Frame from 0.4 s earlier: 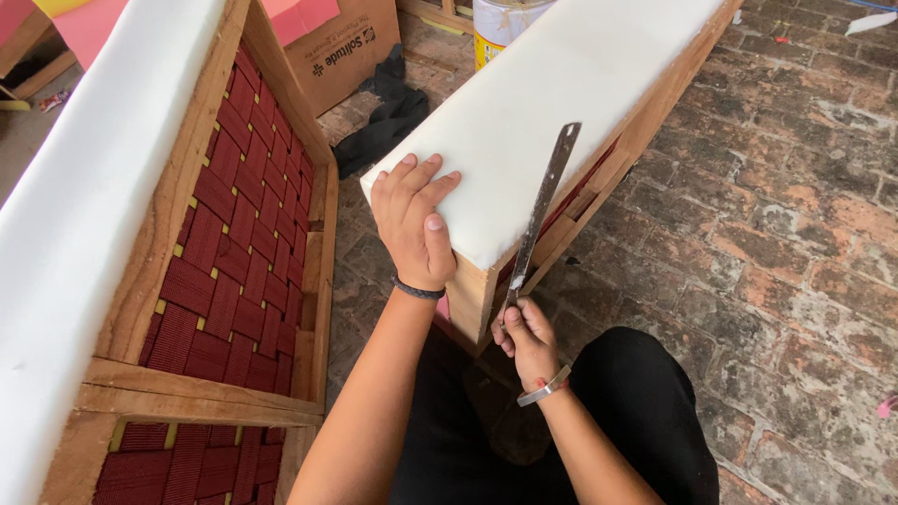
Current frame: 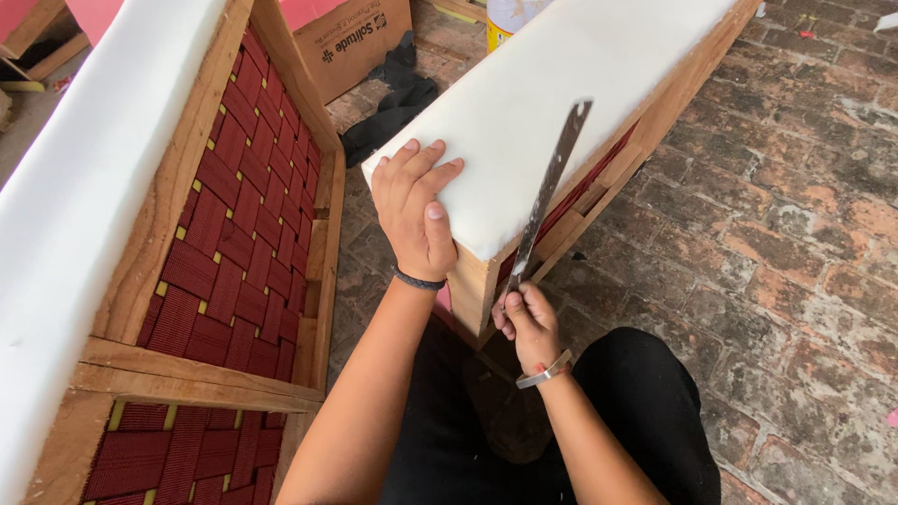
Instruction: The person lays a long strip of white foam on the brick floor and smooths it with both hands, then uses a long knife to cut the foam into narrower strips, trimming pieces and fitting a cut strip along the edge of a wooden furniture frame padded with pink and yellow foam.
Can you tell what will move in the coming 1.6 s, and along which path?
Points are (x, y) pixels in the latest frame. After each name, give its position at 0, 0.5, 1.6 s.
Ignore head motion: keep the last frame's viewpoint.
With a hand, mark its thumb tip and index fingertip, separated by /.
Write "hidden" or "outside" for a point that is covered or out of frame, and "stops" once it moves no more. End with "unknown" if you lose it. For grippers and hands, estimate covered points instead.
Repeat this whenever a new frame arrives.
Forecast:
long metal saw-blade knife: (547, 194) (550, 190) (581, 178)
left hand: (436, 199)/(458, 164) (435, 202)/(459, 165) (424, 203)/(441, 168)
right hand: (517, 285)/(508, 299) (516, 296)/(507, 304) (552, 289)/(533, 288)

